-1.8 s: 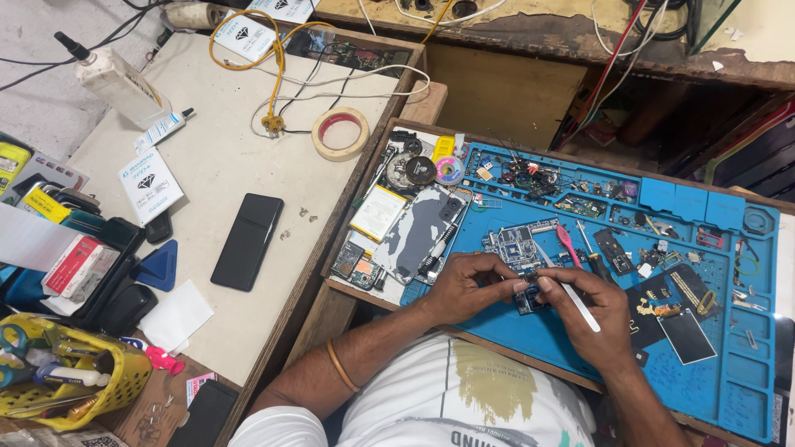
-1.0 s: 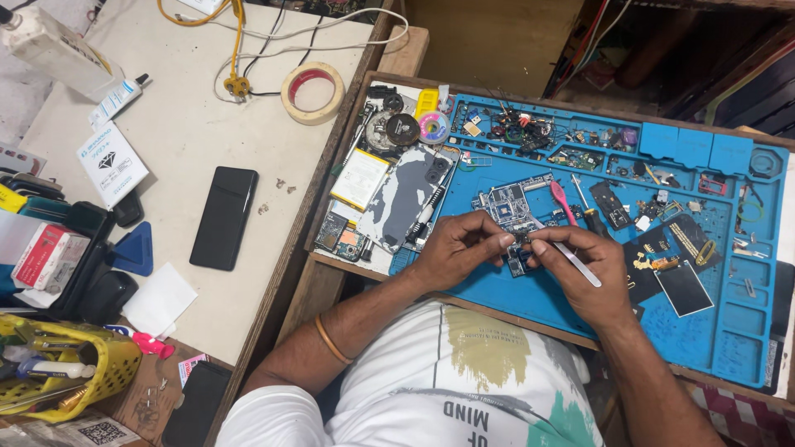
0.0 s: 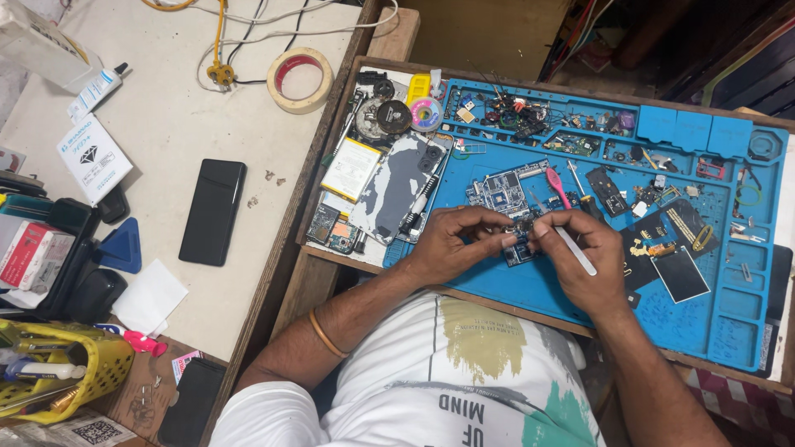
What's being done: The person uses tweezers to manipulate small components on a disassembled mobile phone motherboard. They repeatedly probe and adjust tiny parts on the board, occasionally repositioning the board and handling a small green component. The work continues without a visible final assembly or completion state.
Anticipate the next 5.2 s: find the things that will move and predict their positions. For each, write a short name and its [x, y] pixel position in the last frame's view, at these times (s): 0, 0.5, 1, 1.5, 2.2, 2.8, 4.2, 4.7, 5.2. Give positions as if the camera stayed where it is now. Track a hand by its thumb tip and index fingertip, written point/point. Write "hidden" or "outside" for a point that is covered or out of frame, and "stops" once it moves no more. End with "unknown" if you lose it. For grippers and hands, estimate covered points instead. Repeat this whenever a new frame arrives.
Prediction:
silver metal tweezers: [568, 241] [565, 236] [559, 236] [608, 146] [601, 198] [551, 231] [573, 242] [573, 232] [558, 237]
small round green component: [522, 230] [521, 221] [517, 225] [536, 207] [564, 179] [511, 203] [491, 204] [489, 211] [487, 205]
left hand: [508, 244]/[510, 227] [502, 226]/[509, 219] [498, 221]/[504, 229] [498, 218]/[505, 223] [500, 216]/[491, 227] [490, 210]/[502, 211] [482, 208]/[476, 211] [488, 224]/[484, 221] [484, 216]/[476, 195]
right hand: [540, 228]/[535, 226] [537, 230]/[538, 219] [533, 229]/[533, 224] [607, 166]/[590, 141] [578, 190]/[579, 193] [521, 224]/[527, 220] [542, 227]/[522, 209] [540, 219]/[521, 206] [527, 228]/[512, 212]

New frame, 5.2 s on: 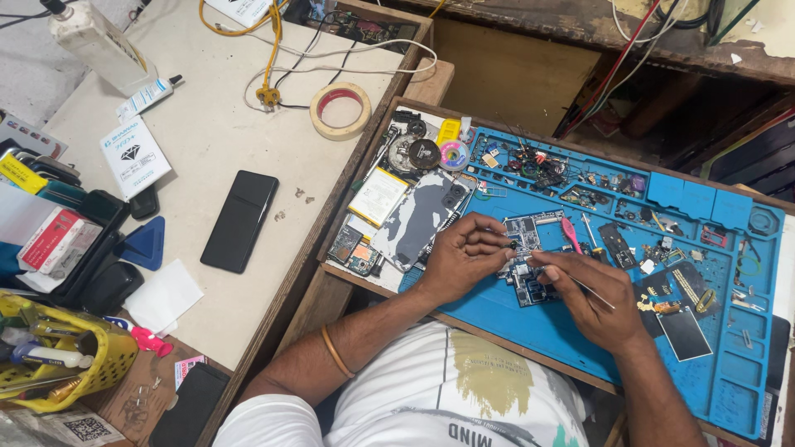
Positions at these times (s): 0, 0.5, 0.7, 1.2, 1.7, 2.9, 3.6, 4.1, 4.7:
silver metal tweezers: [580, 283] [569, 295] [557, 303] [580, 279] [579, 279] [568, 297] [573, 293] [561, 301] [569, 298]
left hand: [508, 255]/[502, 234] [507, 254]/[513, 238] [506, 253]/[512, 239] [510, 258]/[514, 237] [507, 252]/[510, 241] [507, 253]/[510, 249] [512, 252]/[519, 242] [510, 254]/[518, 246] [513, 264]/[518, 259]
right hand: [550, 271]/[537, 255] [539, 275]/[532, 255] [537, 279]/[525, 260] [547, 261]/[536, 246] [542, 265]/[540, 245] [532, 270]/[537, 265] [537, 264]/[537, 252] [533, 269]/[532, 255] [531, 271]/[531, 258]

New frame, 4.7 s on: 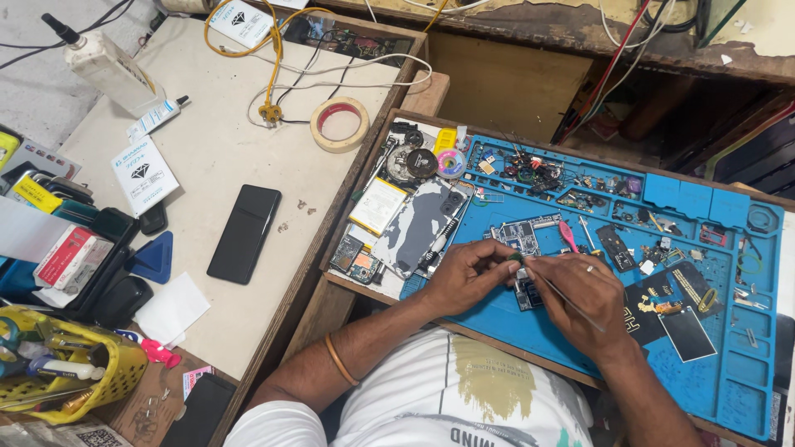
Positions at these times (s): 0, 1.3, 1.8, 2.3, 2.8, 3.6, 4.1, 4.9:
silver metal tweezers: [569, 300] [576, 307] [544, 310] [568, 293] [567, 291] [575, 294] [565, 295] [549, 310]
left hand: [512, 268]/[517, 263] [512, 273]/[514, 260] [510, 269]/[513, 260] [515, 272]/[519, 262] [509, 264]/[517, 251] [506, 255]/[512, 243] [510, 257]/[516, 247] [514, 264]/[518, 251]

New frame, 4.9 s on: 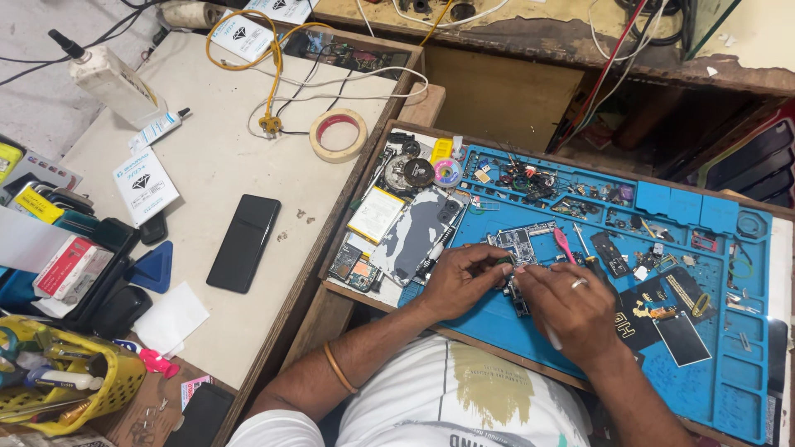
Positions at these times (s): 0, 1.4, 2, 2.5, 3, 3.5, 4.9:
silver metal tweezers: [542, 315] [562, 300] [569, 297] [575, 295] [583, 297] [572, 300] [557, 291]
small round green component: [506, 261] [499, 249] [504, 252] [505, 248] [504, 247] [508, 252] [506, 243]
blue motherboard: [520, 264] [534, 265] [537, 264] [543, 263] [540, 265] [532, 263] [555, 262]
left hand: [507, 271]/[511, 258] [502, 256]/[506, 250] [504, 261]/[510, 245] [506, 256]/[512, 243] [501, 257]/[509, 235] [506, 260]/[514, 241] [499, 245]/[510, 240]
right hand: [523, 288]/[521, 273] [533, 282]/[532, 270] [540, 278]/[536, 261] [540, 276]/[540, 265] [547, 277]/[545, 260] [538, 280]/[535, 266] [537, 281]/[531, 262]

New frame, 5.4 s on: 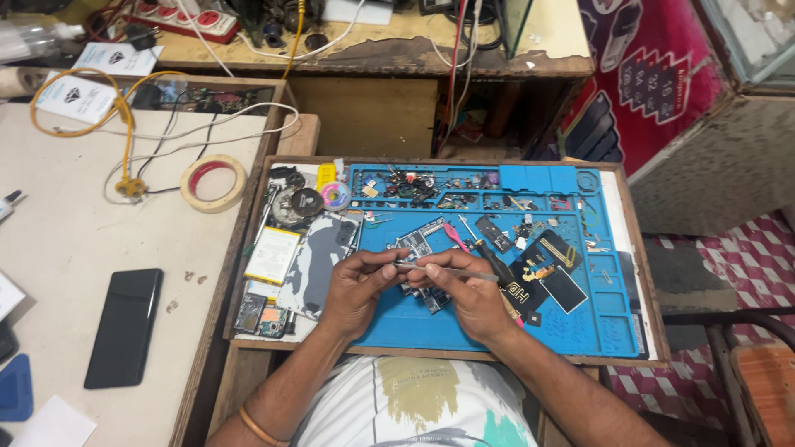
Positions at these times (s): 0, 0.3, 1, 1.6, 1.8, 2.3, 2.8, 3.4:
silver metal tweezers: [447, 269] [452, 267] [457, 279] [484, 243] [460, 252] [439, 243] [445, 245] [453, 252]
small round green component: [400, 263] [400, 260] [405, 268] [407, 261] [407, 259] [417, 263] [424, 264] [420, 280]
left hand: [389, 270]/[391, 261] [393, 268]/[398, 245] [398, 270]/[411, 262] [402, 269]/[406, 251] [397, 265]/[411, 252] [411, 266]/[411, 263] [417, 259]/[415, 259] [427, 257]/[421, 252]
right hand: [434, 269]/[419, 264] [437, 265]/[423, 261] [433, 279]/[426, 265] [466, 252]/[449, 258] [447, 260]/[436, 244] [433, 271]/[423, 254] [432, 275]/[434, 268] [430, 291]/[434, 279]

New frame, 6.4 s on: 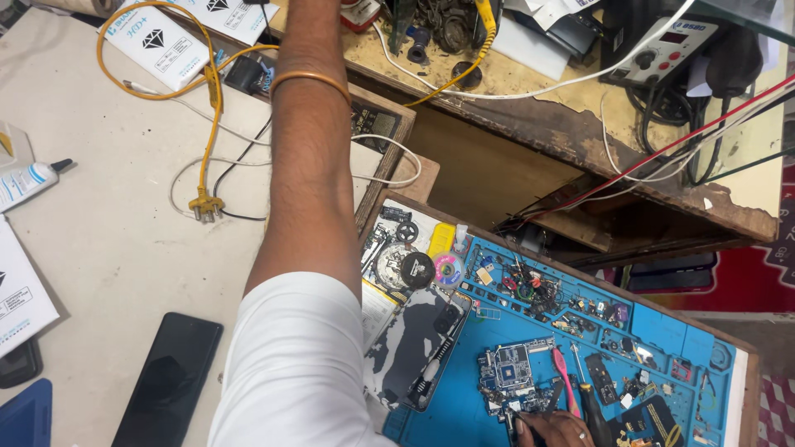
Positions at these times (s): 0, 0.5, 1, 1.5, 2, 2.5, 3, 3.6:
silver metal tweezers: hidden hidden [553, 405] outside outside outside outside outside
right hand: [519, 418]/[527, 412] [518, 418]/[526, 411] [525, 435]/[531, 427] outside outside outside outside outside

